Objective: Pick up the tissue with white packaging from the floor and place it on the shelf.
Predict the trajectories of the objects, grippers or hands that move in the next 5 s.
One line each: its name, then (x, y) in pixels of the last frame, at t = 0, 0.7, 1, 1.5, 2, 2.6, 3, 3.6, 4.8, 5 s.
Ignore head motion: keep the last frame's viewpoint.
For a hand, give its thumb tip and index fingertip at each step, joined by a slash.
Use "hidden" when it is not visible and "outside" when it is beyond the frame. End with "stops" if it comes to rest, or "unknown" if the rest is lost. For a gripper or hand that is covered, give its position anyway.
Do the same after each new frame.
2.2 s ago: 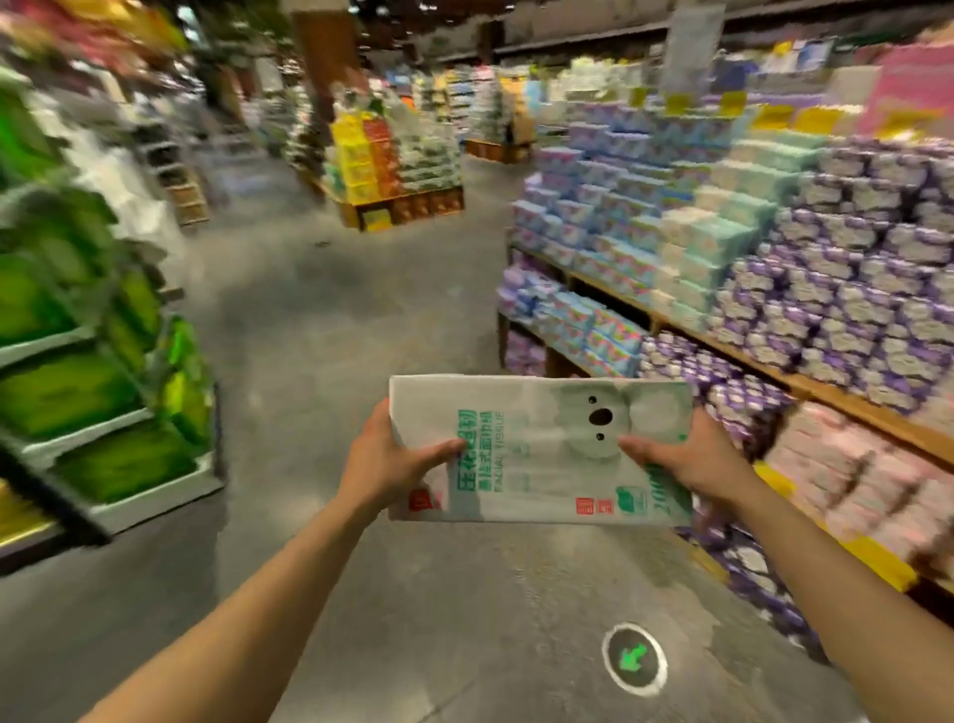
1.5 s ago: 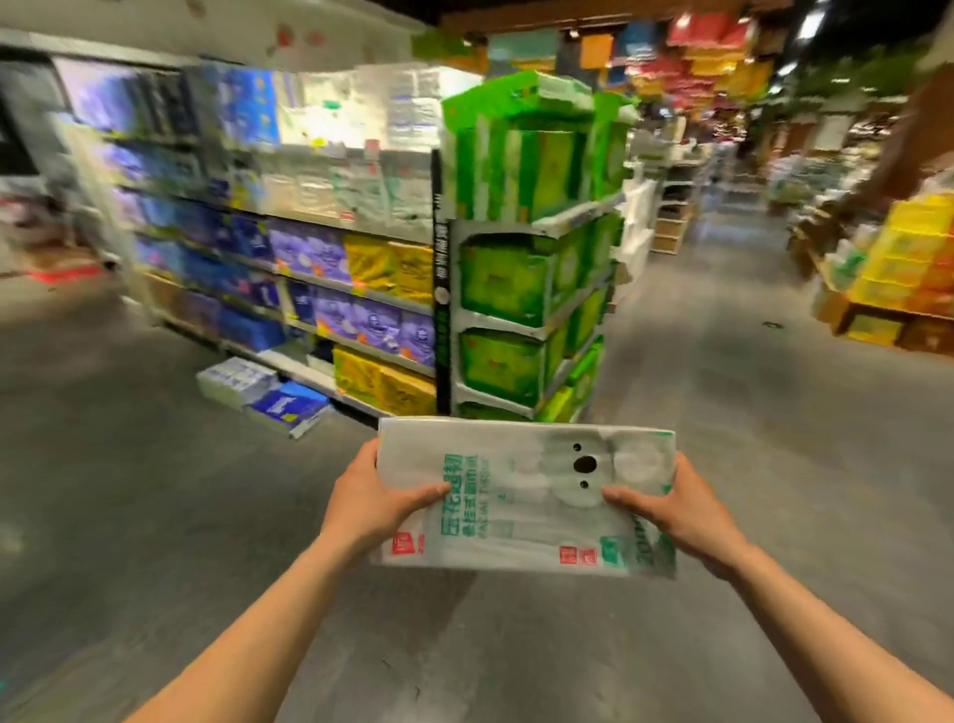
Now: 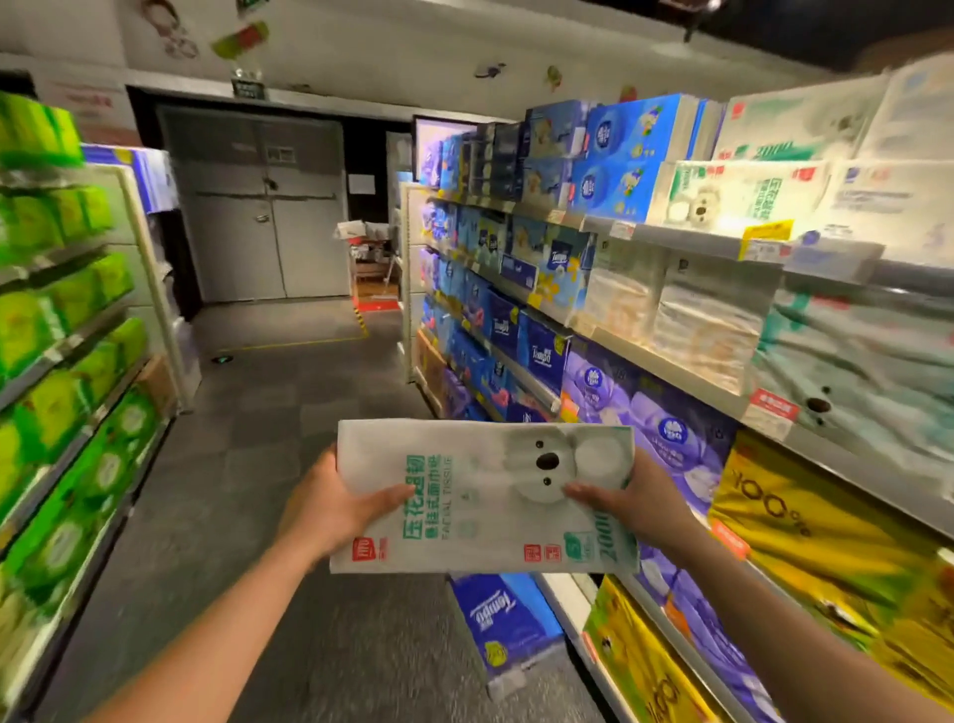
white koala tissue pack: (484, 496) (533, 254) (580, 198) (683, 117) (741, 122) (745, 126) (685, 132) (685, 132) hidden hidden
left hand: (420, 489)/(374, 463) (499, 250)/(487, 241) (555, 194)/(549, 189) (658, 118)/(656, 111) (717, 121)/(695, 107) (714, 134)/(702, 88) (673, 184)/(682, 133) (643, 265)/(735, 211) unknown
right hand: (563, 491)/(587, 459) (571, 250)/(592, 247) (621, 196)/(642, 187) (732, 109)/(755, 94) (794, 115)/(817, 102) (790, 125)/(860, 79) (699, 186)/(755, 138) (676, 282)/(777, 218) unknown

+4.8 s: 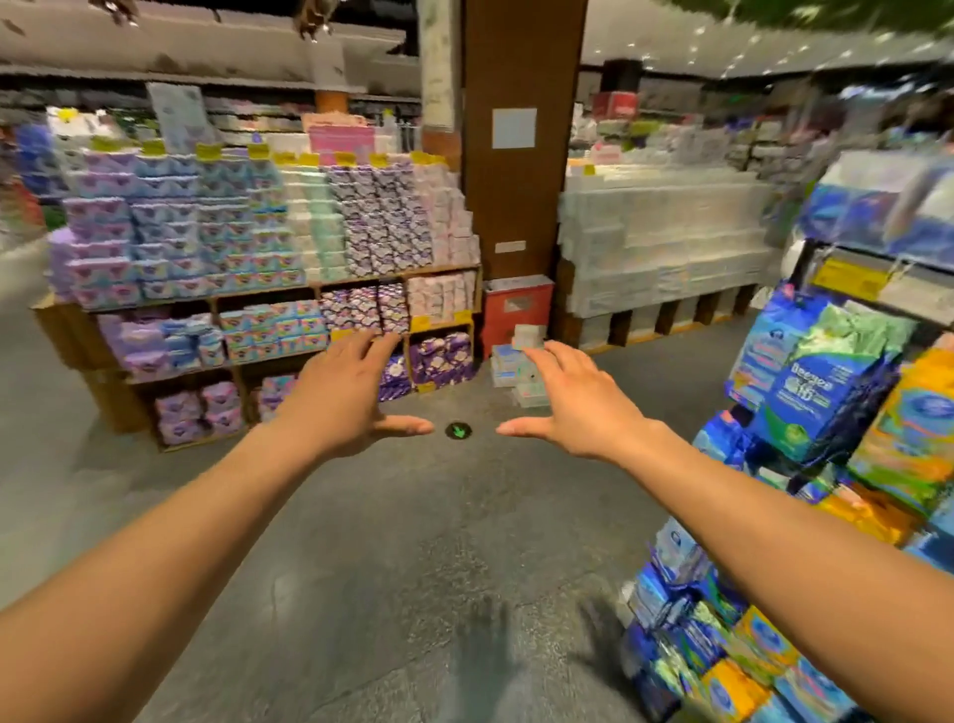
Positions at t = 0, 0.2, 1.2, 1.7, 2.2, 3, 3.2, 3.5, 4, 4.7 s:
white koala tissue pack: (528, 377) (528, 377) (528, 377) (528, 377) (528, 377) (537, 377) (539, 377) (539, 355) (528, 271) (480, 243)
left hand: (445, 424)/(396, 332) (482, 362)/(456, 298) (520, 245)/(516, 227) (537, 242)/(528, 236) (538, 286)/(528, 279) (528, 366)/(514, 355) (529, 367)/(520, 359) (529, 342)/(515, 333) (520, 248)/(500, 242) (488, 224)/(470, 228)
right hand: (497, 426)/(530, 344) (514, 362)/(539, 311) (534, 251)/(549, 240) (548, 248)/(558, 243) (551, 289)/(562, 284) (551, 367)/(558, 365) (551, 365)/(553, 363) (552, 341)/(555, 340) (546, 254)/(549, 251) (503, 209)/(498, 210)

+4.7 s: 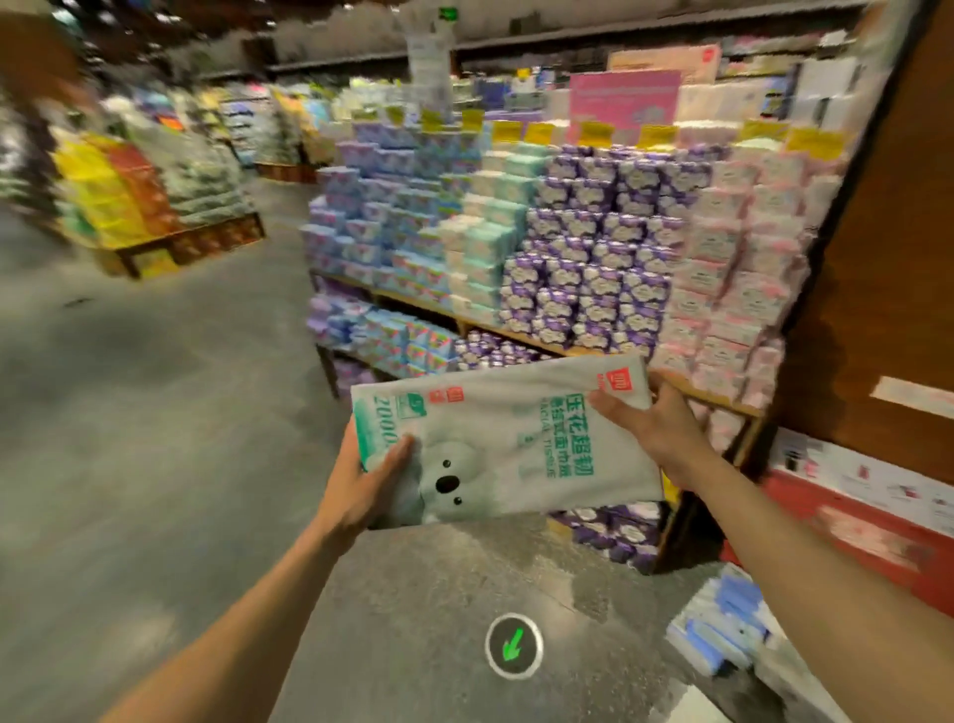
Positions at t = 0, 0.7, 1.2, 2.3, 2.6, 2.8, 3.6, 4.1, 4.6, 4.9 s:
white koala tissue pack: (507, 441) outside outside hidden hidden hidden hidden hidden hidden hidden
left hand: (411, 438)/(391, 413) outside outside unknown
right hand: (589, 395)/(606, 382) outside outside unknown

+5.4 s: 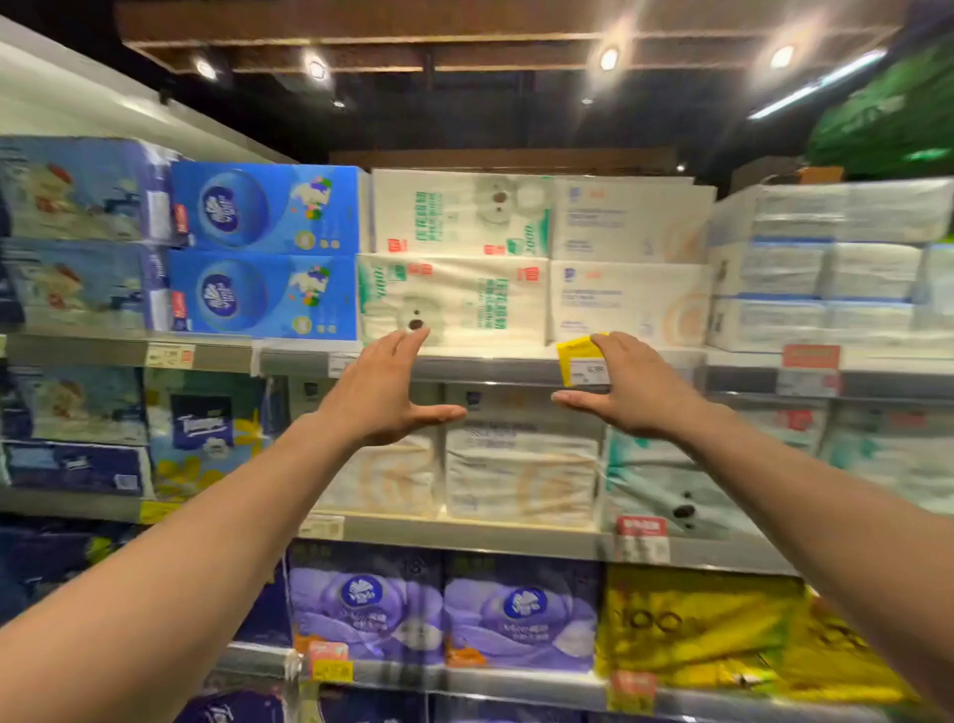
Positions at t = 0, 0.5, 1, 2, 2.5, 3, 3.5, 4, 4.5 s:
left hand: (467, 411)/(427, 326) outside unknown
right hand: (546, 395)/(587, 350) outside unknown

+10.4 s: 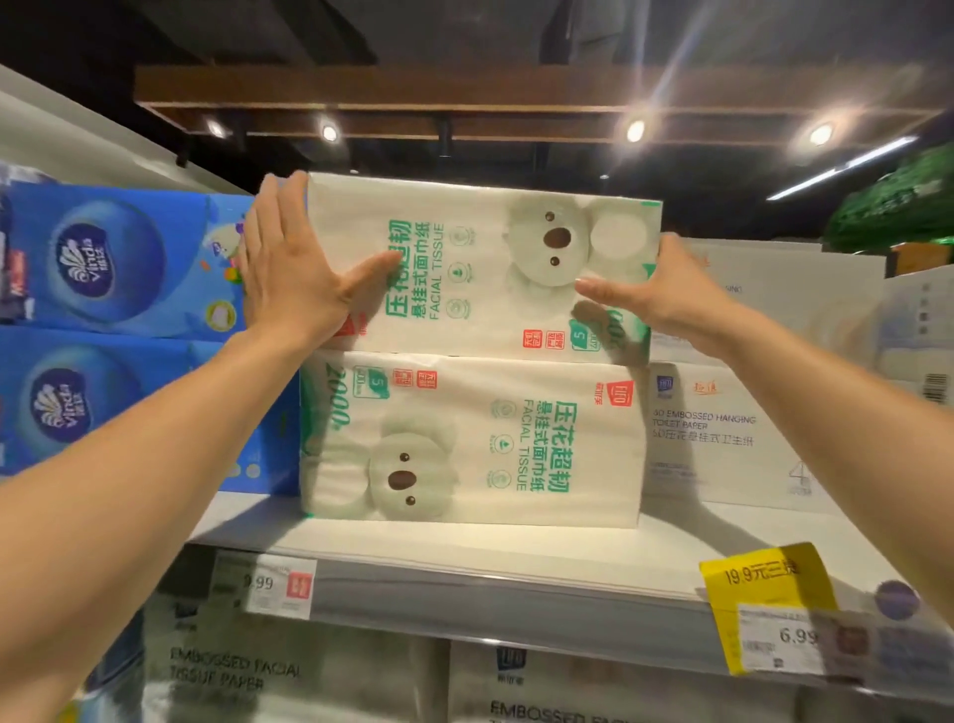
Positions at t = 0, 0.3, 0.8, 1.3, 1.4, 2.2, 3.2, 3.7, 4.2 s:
left hand: (399, 243)/(297, 180) (397, 316)/(323, 224) outside/(542, 358) unknown
right hand: (571, 282)/(608, 251) (582, 336)/(661, 247) outside unknown

